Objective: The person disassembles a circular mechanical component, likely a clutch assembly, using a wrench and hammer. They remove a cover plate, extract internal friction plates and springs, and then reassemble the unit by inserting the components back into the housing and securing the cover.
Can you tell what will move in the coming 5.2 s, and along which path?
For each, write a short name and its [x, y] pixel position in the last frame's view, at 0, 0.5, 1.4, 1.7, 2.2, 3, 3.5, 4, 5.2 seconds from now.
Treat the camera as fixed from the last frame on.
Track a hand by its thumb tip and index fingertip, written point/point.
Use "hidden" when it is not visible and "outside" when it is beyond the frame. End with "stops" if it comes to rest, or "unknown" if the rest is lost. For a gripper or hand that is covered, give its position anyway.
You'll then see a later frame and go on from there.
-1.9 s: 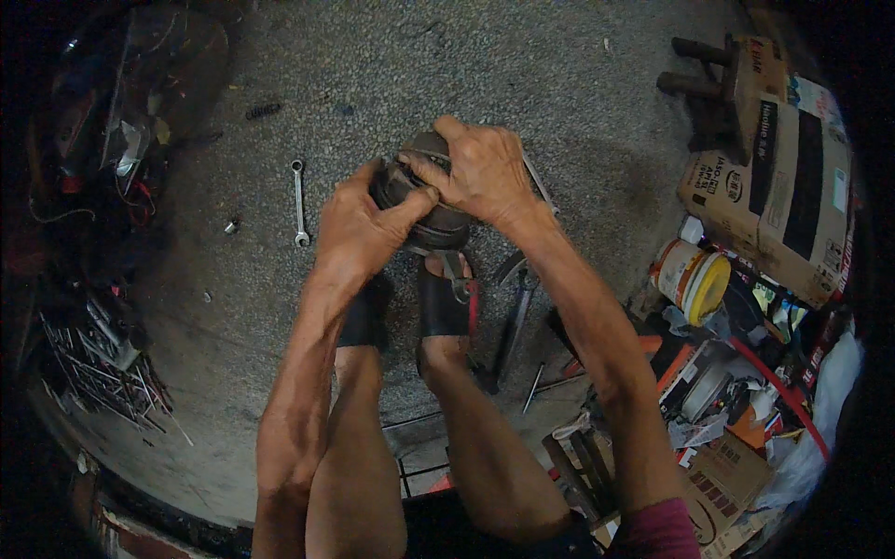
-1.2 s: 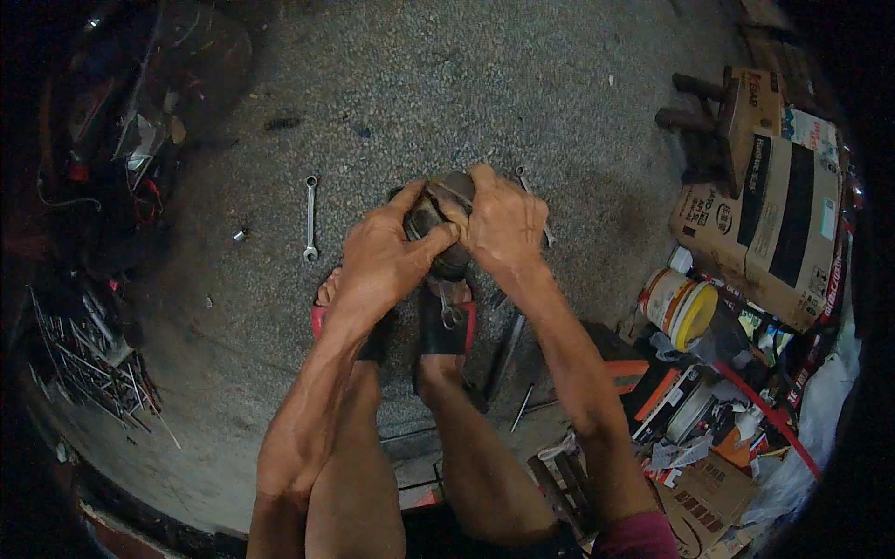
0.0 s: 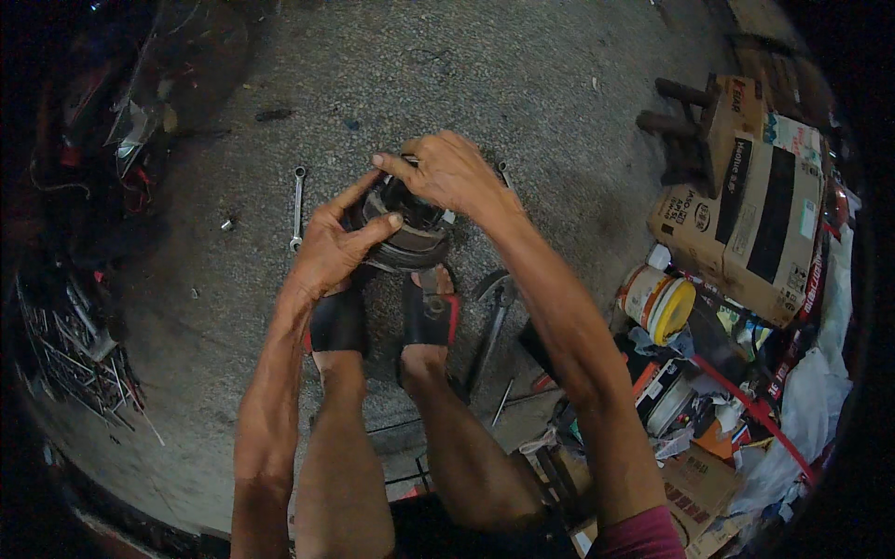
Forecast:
round metal drum brake assembly with shoes: [407, 217] [395, 220] [393, 228] [394, 229] [388, 231] [384, 230] [386, 221] [389, 220] [378, 236]
left hand: [399, 229]/[381, 180] [367, 245]/[358, 187] [379, 228]/[372, 192] [384, 241]/[374, 197] [373, 239]/[358, 205] [366, 236]/[360, 202] [358, 221]/[355, 201] [357, 219]/[359, 193] [353, 210]/[345, 208]
right hand: [378, 160]/[412, 169] [366, 168]/[410, 179] [388, 181]/[423, 194] [383, 193]/[419, 199] [381, 203]/[399, 206] [360, 223]/[379, 212] [356, 227]/[368, 193] [354, 226]/[375, 207] [342, 213]/[367, 199]

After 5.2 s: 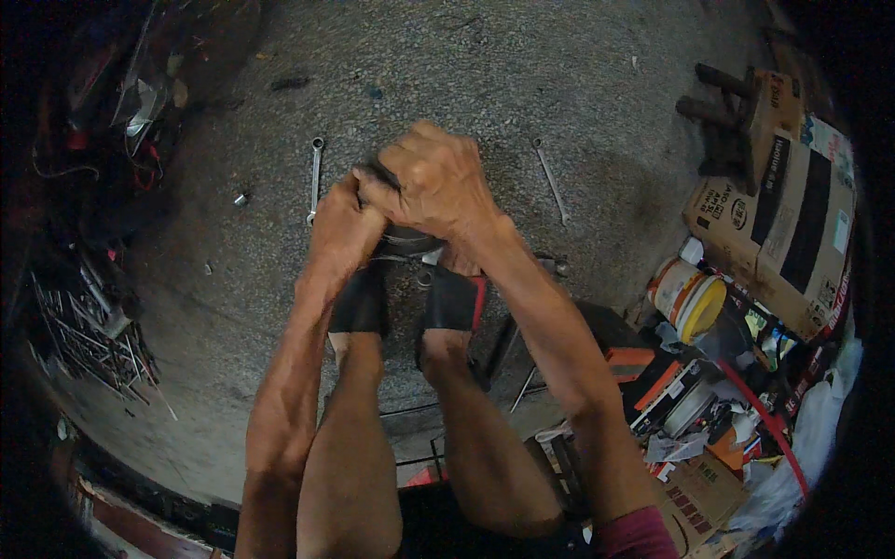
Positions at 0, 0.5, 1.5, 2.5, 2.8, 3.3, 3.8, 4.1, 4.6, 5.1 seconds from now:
round metal drum brake assembly with shoes: [403, 212] [407, 204] [412, 178] [407, 202] [403, 233] [399, 243] stops
left hand: [377, 184]/[369, 181] [373, 178]/[364, 175] [389, 154]/[372, 185] [386, 182]/[359, 169] [386, 212]/[365, 215] [385, 250]/[358, 203] [381, 229]/[366, 200] [383, 229]/[362, 201] [381, 248]/[355, 192] [378, 247]/[352, 194]
right hand: [364, 186]/[392, 172] [368, 163]/[393, 153] [381, 102]/[407, 115] [367, 132]/[404, 136] [359, 178]/[394, 169] [391, 181]/[422, 195] [371, 174]/[404, 182] [380, 171]/[408, 179] [393, 173]/[416, 171] [393, 171]/[411, 174]

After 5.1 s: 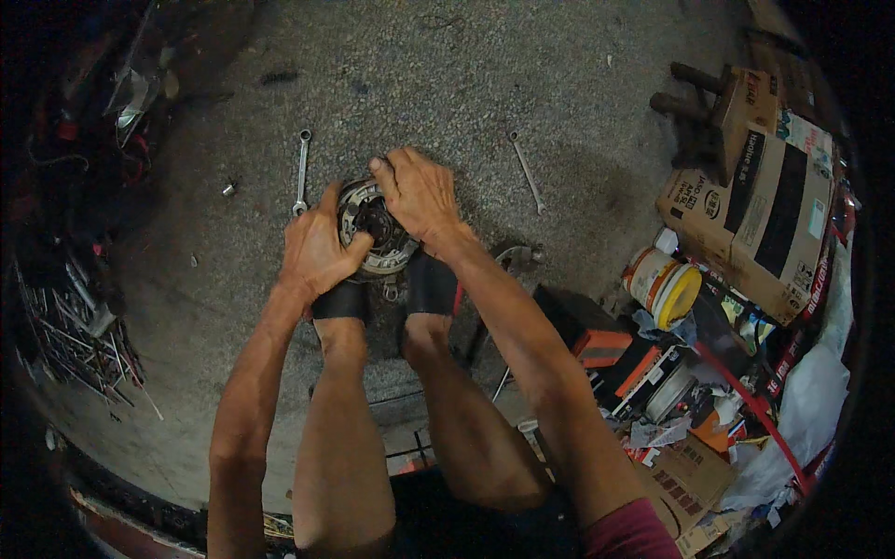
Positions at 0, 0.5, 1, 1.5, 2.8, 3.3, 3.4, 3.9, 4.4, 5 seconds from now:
round metal drum brake assembly with shoes: [376, 228] [383, 238] [380, 244] [385, 239] [409, 240] [413, 267] [424, 267] [420, 218] stops
long flathead screwdriver with dark handle: hidden hidden hidden hidden hidden [542, 328] [566, 307] [521, 228] [510, 221] [528, 199]
left hand: [359, 236]/[333, 186] [375, 256]/[341, 193] [375, 265]/[345, 201] [368, 255]/[348, 195] [377, 248]/[359, 201] [382, 282]/[368, 231] [391, 280]/[384, 229] [395, 215]/[381, 173] [396, 182]/[383, 175] [386, 185]/[375, 180]
right hand: [374, 163]/[390, 167] [394, 183]/[408, 190] [373, 198]/[391, 195] [423, 182]/[416, 199] [450, 363]/[459, 353] [547, 355]/[564, 348] [572, 341]/[587, 329] [537, 256]/[545, 236] [521, 238]/[534, 230] [514, 210]/[509, 234]

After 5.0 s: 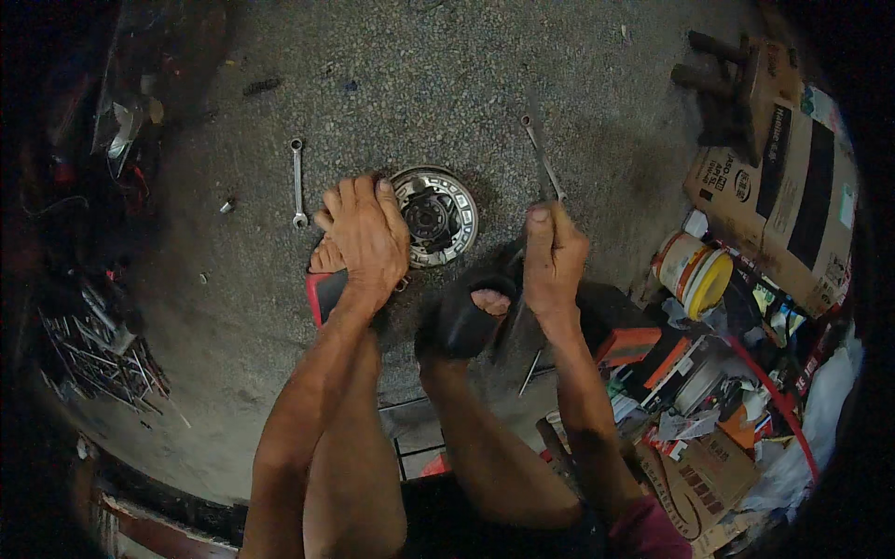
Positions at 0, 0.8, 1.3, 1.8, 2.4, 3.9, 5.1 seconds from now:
round metal drum brake assembly with shoes: [429, 217] [428, 220] [427, 222] [435, 240] [405, 247] hidden hidden
long flathead screwdriver with dark handle: [544, 193] [568, 239] [538, 166] [438, 182] [533, 173] hidden hidden
left hand: [387, 187]/[376, 181] [389, 188]/[380, 187] [393, 202]/[372, 190] [416, 267]/[377, 225] [395, 267]/[372, 239] unknown
right hand: [528, 208]/[525, 232] [509, 196]/[493, 232] [540, 193]/[552, 218] [464, 224]/[461, 196] [507, 209]/[518, 204] unknown

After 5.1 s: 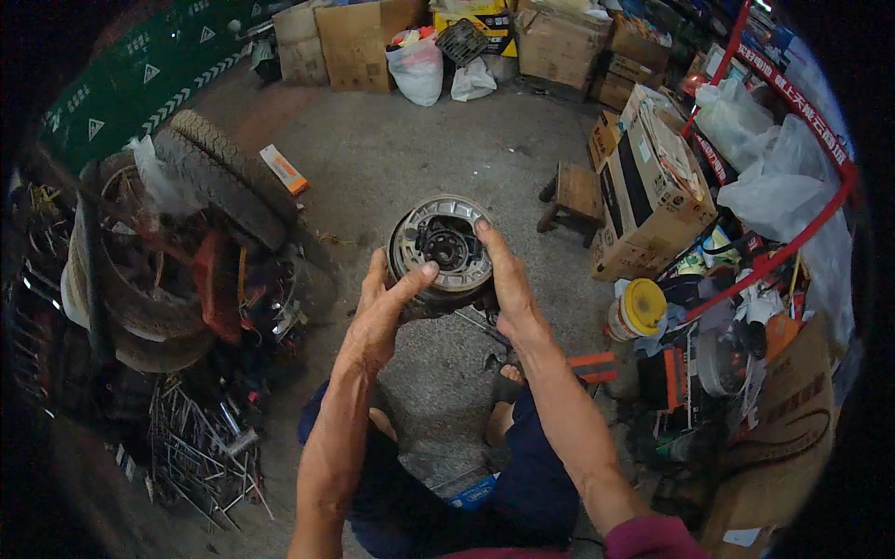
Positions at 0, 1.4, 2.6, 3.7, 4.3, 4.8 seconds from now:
round metal drum brake assembly with shoes: [443, 250] [410, 245] [413, 244] [413, 240] [411, 249] [384, 274]
left hand: [430, 266]/[412, 247] [355, 253]/[379, 252] [342, 246]/[383, 268] [339, 249]/[382, 264] [383, 274]/[409, 272] [420, 291]/[427, 304]
right hand: [481, 226]/[456, 249] [491, 242]/[458, 282] [474, 273]/[470, 296] [498, 252]/[477, 270] [468, 255]/[465, 286] [396, 352]/[417, 335]

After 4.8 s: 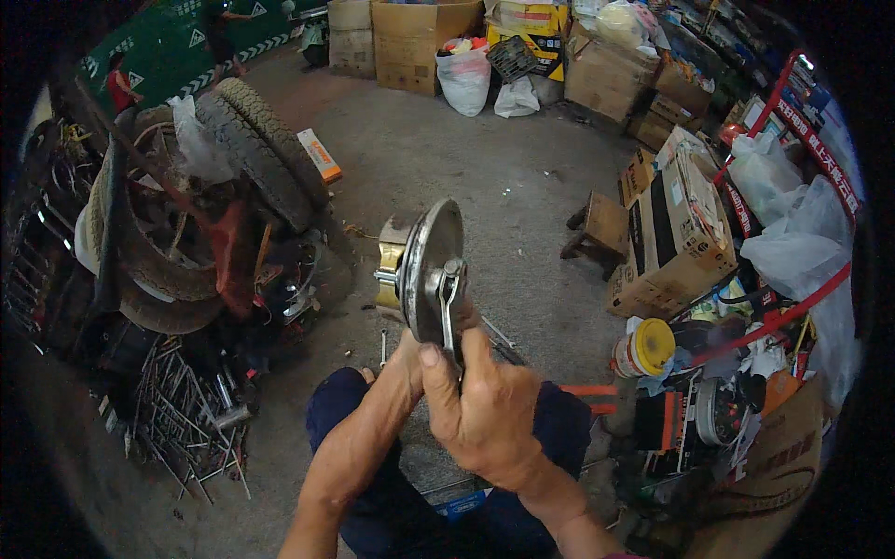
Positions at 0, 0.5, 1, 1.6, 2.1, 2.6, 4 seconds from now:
round metal drum brake assembly with shoes: [422, 273] [403, 258] [441, 245] [459, 263] [468, 258] [478, 261] [452, 263]
left hand: [451, 296]/[456, 310] [431, 282]/[448, 293] [367, 241]/[404, 270] [416, 237]/[427, 256] [370, 220]/[434, 237] [404, 252]/[443, 259] [407, 261]/[427, 267]
right hand: [429, 352]/[450, 338] [410, 330]/[430, 318] [522, 275]/[493, 295] [531, 279]/[506, 291] [562, 261]/[517, 311] [577, 269]/[522, 258] [512, 275]/[478, 270]

